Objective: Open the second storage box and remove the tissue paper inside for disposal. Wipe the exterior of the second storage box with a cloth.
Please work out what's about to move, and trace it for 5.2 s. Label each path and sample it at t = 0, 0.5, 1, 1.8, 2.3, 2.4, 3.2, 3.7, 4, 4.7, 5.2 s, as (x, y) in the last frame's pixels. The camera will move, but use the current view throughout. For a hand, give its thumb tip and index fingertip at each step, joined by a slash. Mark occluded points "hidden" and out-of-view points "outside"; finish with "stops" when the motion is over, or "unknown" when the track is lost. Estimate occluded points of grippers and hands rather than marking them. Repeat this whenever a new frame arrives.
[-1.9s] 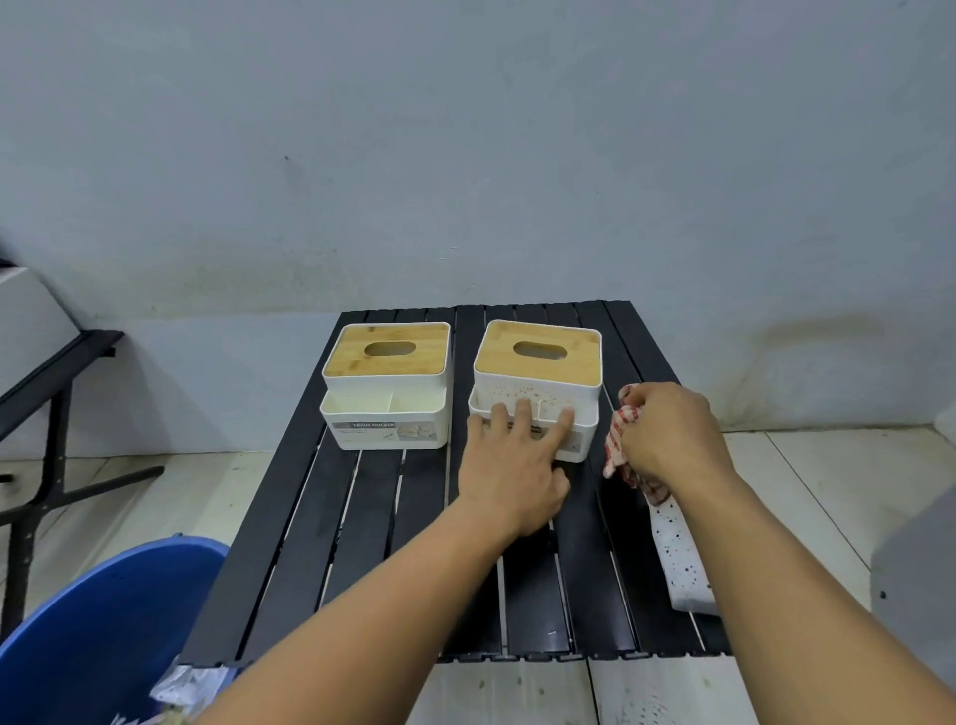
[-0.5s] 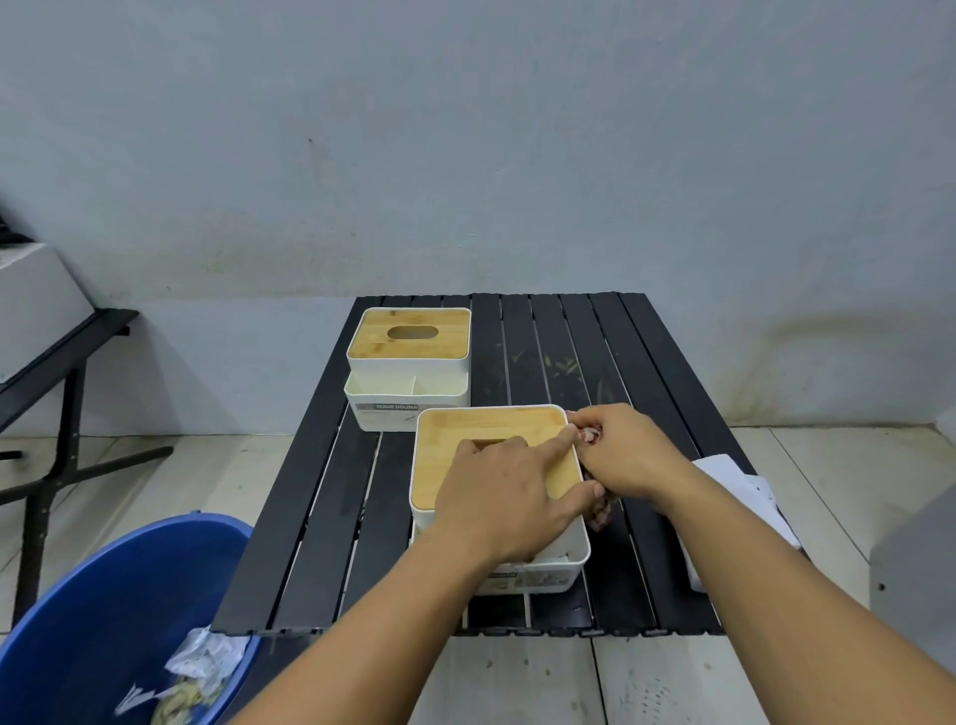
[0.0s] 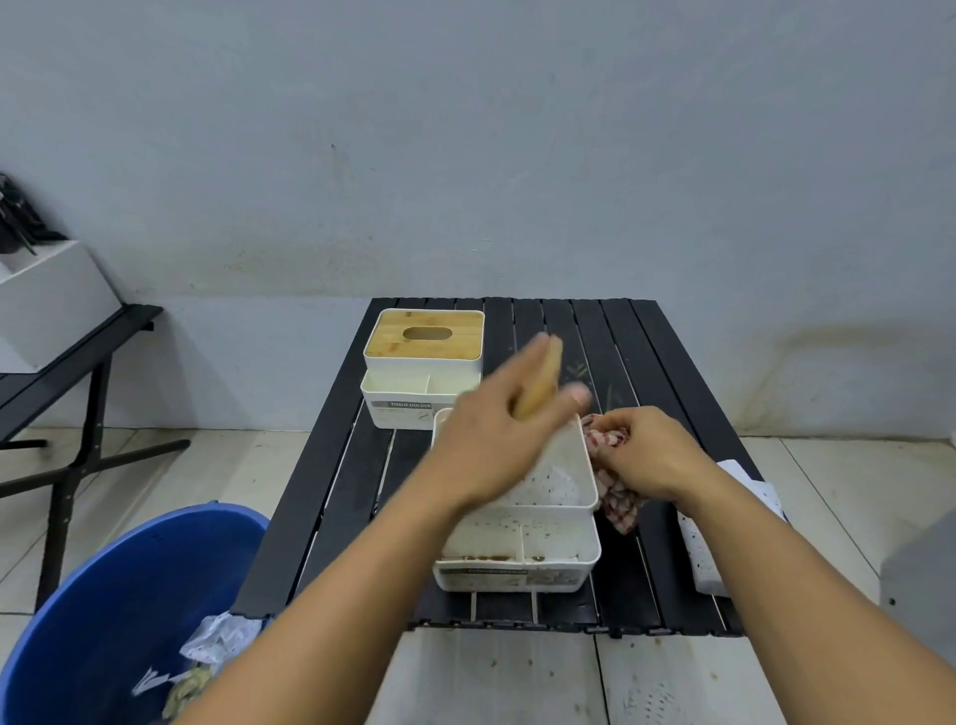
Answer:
slotted wooden lid: (539, 381) (344, 469) (373, 497) stops
red checkered cloth: (614, 486) (614, 492) (618, 499) (624, 512) (616, 503) stops
speckled white tissue paper: (550, 486) (550, 486) (550, 486) (541, 467) (505, 373) (439, 359) (165, 548) (233, 563) (276, 637) (276, 637) hidden
left hand: (588, 386)/(570, 341) (351, 365)/(374, 413) (418, 438)/(409, 430) (538, 474)/(517, 501) (480, 387)/(479, 387) (412, 371)/(417, 365) (82, 603)/(86, 602) (123, 611)/(146, 585) (126, 612)/(146, 585) (258, 466)/(272, 439) (553, 482)/(550, 449)
right hand: (592, 435)/(583, 428) (602, 449)/(585, 440) (602, 457)/(589, 443) (588, 458)/(580, 448) (565, 377)/(548, 370) (511, 368)/(499, 359) (225, 546)/(232, 548) (252, 553)/(271, 545) (258, 548)/(274, 549) (251, 442)/(260, 420) (609, 447)/(598, 435)

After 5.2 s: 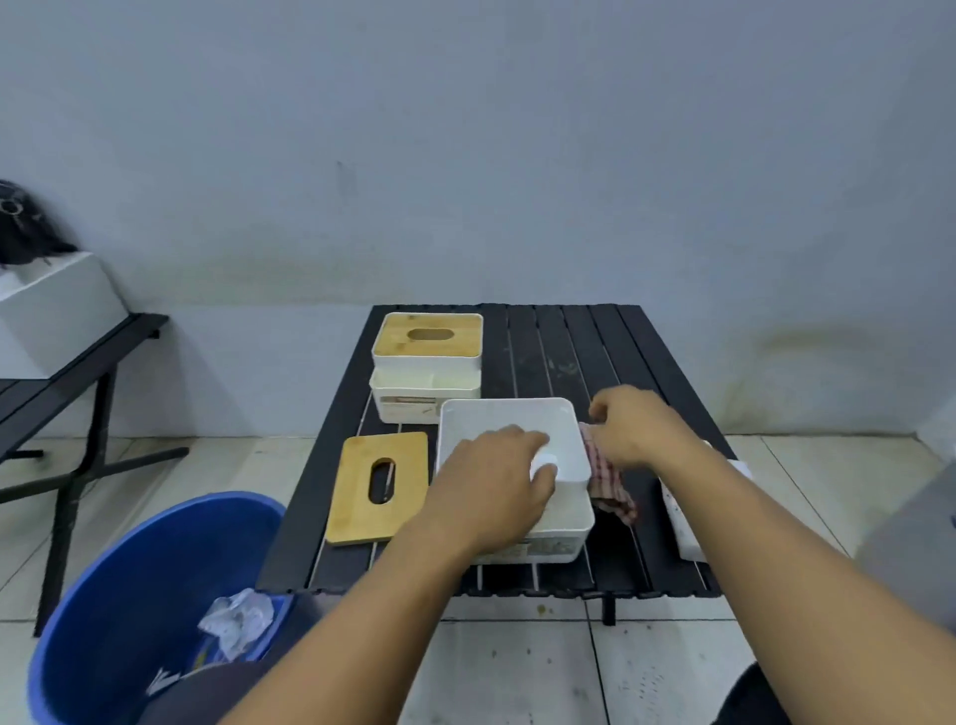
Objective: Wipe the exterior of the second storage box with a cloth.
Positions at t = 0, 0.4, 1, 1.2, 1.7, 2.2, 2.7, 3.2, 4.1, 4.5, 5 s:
white plastic storage box: (523, 475) (498, 468) (541, 457) (541, 459) (546, 470) (540, 431) (542, 453) (547, 464) (535, 458) (525, 479) (536, 477)
red checkered cloth: (606, 481) (593, 468) (619, 383) (555, 384) (496, 373) (527, 492) (514, 447) (513, 370) (666, 361) (535, 378) (504, 386)
left hand: (549, 458)/(545, 432) (537, 475)/(538, 483) (504, 462)/(528, 437) (502, 461)/(526, 441) (502, 465)/(522, 455) (496, 481)/(529, 466) (496, 470)/(513, 475) (503, 464)/(523, 458) (485, 420)/(501, 416) (482, 444)/(503, 411) (491, 447)/(502, 409)
right hand: (598, 431)/(588, 421) (586, 482)/(581, 444) (612, 356)/(602, 362) (564, 382)/(563, 359) (516, 391)/(472, 359) (567, 502)/(492, 478) (511, 456)/(491, 393) (514, 359)/(500, 349) (677, 324)/(635, 323) (543, 389)/(548, 338) (512, 383)/(489, 355)

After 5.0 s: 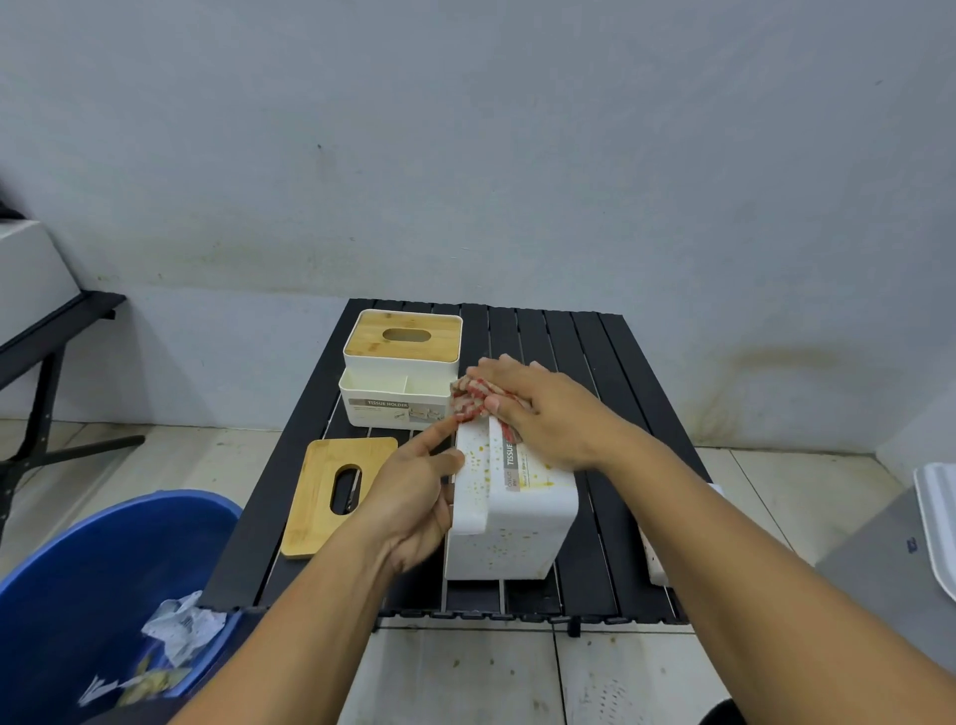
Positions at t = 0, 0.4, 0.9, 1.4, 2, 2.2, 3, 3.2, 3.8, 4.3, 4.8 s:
white plastic storage box: (509, 493) (509, 479) (497, 481) (506, 487) (520, 474) (516, 476) (507, 469) (503, 476) (496, 471) stops
red checkered cloth: (481, 401) (487, 486) (534, 491) (488, 389) (627, 454) (638, 480) (628, 420) (569, 448) (566, 452) (561, 456) (537, 511)
left hand: (465, 461)/(478, 421) (471, 464)/(480, 424) (464, 460)/(477, 423) (459, 457)/(467, 418) (481, 479)/(489, 453) (442, 448)/(409, 410) (470, 407)/(432, 353) (491, 440)/(465, 374) (485, 455)/(466, 399) stops
right hand: (490, 396)/(468, 365) (508, 498)/(469, 449) (525, 447)/(499, 400) (477, 370)/(478, 336) (642, 393)/(608, 412) (645, 417)/(623, 422) (633, 410)/(658, 384) (554, 473)/(579, 447) (519, 516)/(534, 449) (562, 526)/(542, 434) (523, 512)/(530, 415)

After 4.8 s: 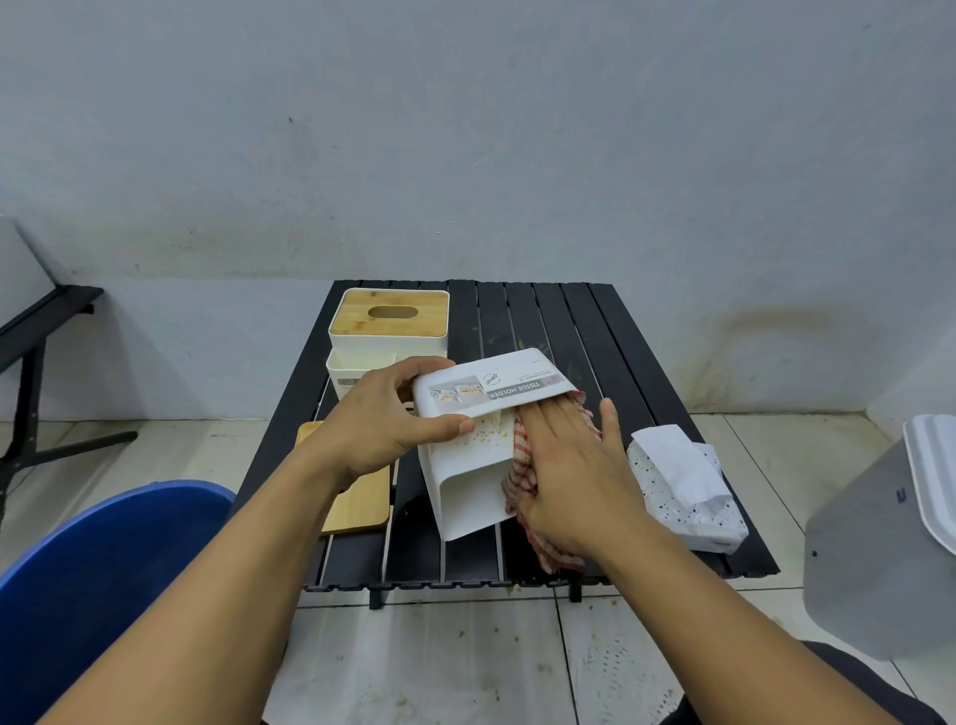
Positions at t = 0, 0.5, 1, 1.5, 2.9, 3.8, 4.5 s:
white plastic storage box: (485, 441) (487, 441) (496, 443) (489, 441) (513, 431) (500, 430) (499, 428)
red checkered cloth: (530, 478) (524, 449) (601, 508) (518, 456) (455, 473) (517, 453) (509, 451)
left hand: (469, 426)/(455, 370) (471, 419)/(455, 365) (468, 418)/(453, 365) (471, 424)/(456, 367) (478, 407)/(469, 362) stops
right hand: (517, 480)/(519, 383) (546, 481)/(490, 402) (625, 481)/(579, 425) (527, 482)/(501, 411) (473, 518)/(447, 402) (531, 506)/(493, 422) (532, 503)/(492, 420)

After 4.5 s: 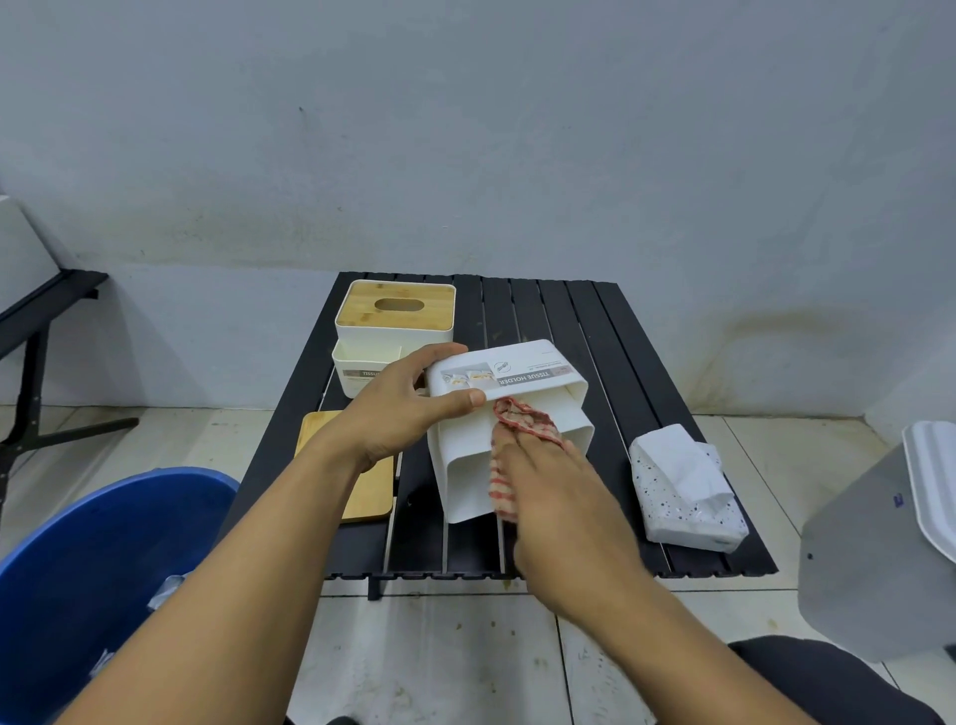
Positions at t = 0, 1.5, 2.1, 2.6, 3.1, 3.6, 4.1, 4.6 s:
white plastic storage box: (505, 423) (510, 420) (499, 422) (509, 416) (508, 420) (506, 430) (505, 429) (523, 406)
red checkered cloth: (515, 445) (539, 427) (537, 421) (471, 450) (512, 435) (579, 415) (585, 432) (467, 395)
left hand: (482, 395)/(470, 348) (478, 400)/(471, 352) (468, 397)/(464, 352) (470, 399)/(466, 354) (470, 400)/(467, 354) (472, 402)/(468, 353) (470, 399)/(466, 353) (470, 427)/(473, 368)
right hand: (537, 498)/(499, 415) (526, 472)/(516, 403) (523, 485)/(522, 391) (458, 524)/(462, 412) (480, 493)/(490, 398) (562, 455)/(545, 413) (607, 457)/(560, 390) (488, 470)/(446, 374)

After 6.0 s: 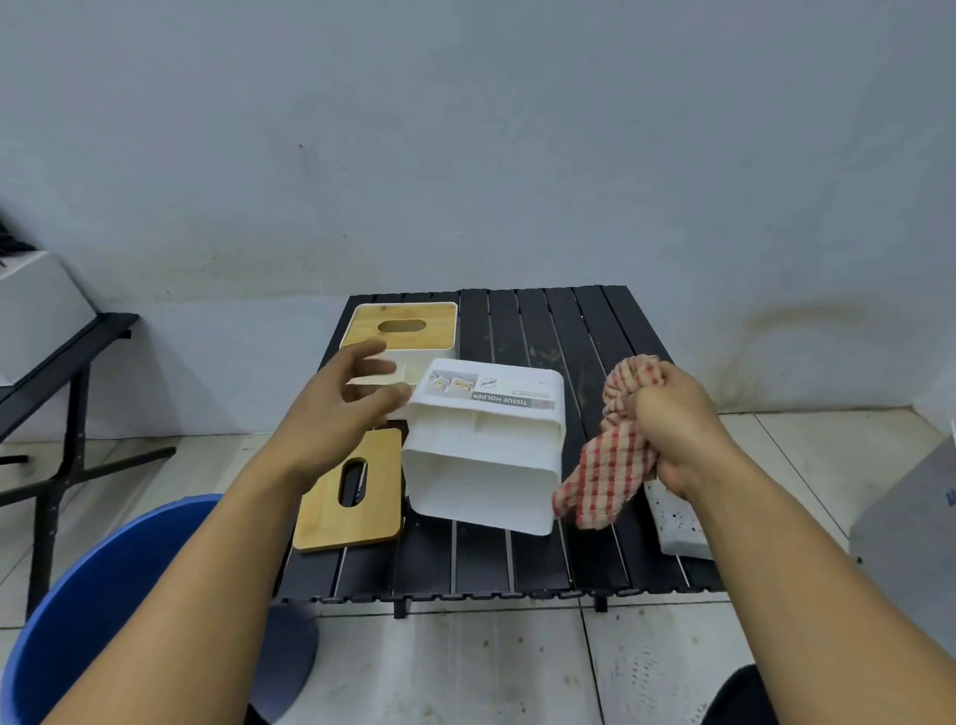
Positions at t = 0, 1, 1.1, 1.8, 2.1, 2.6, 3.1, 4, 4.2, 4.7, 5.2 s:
white plastic storage box: (485, 445) (512, 452) (500, 468) (498, 467) (490, 465) (487, 448) (484, 458) (484, 457) (486, 448) (489, 457) (493, 452)
red checkered cloth: (617, 445) (639, 418) (635, 415) (483, 344) (469, 395) (537, 560) (480, 408) (447, 434) (491, 480) (635, 384) (626, 381)
left hand: (407, 388)/(392, 356) (473, 391)/(504, 405) (454, 391)/(491, 403) (455, 389)/(495, 395) (437, 388)/(495, 398) (426, 388)/(478, 393) (427, 390)/(481, 390) (416, 384)/(482, 397) (434, 401)/(483, 400) (457, 534)/(467, 547) (433, 396)/(467, 399)
right hand: (641, 402)/(613, 385) (655, 397)/(641, 371) (650, 385)/(635, 365) (485, 392)/(472, 354) (476, 461)/(452, 395) (530, 503)/(488, 501) (507, 307)/(493, 299) (496, 484)/(443, 475) (547, 453)/(510, 448) (664, 358)/(640, 338) (657, 356)/(625, 339)

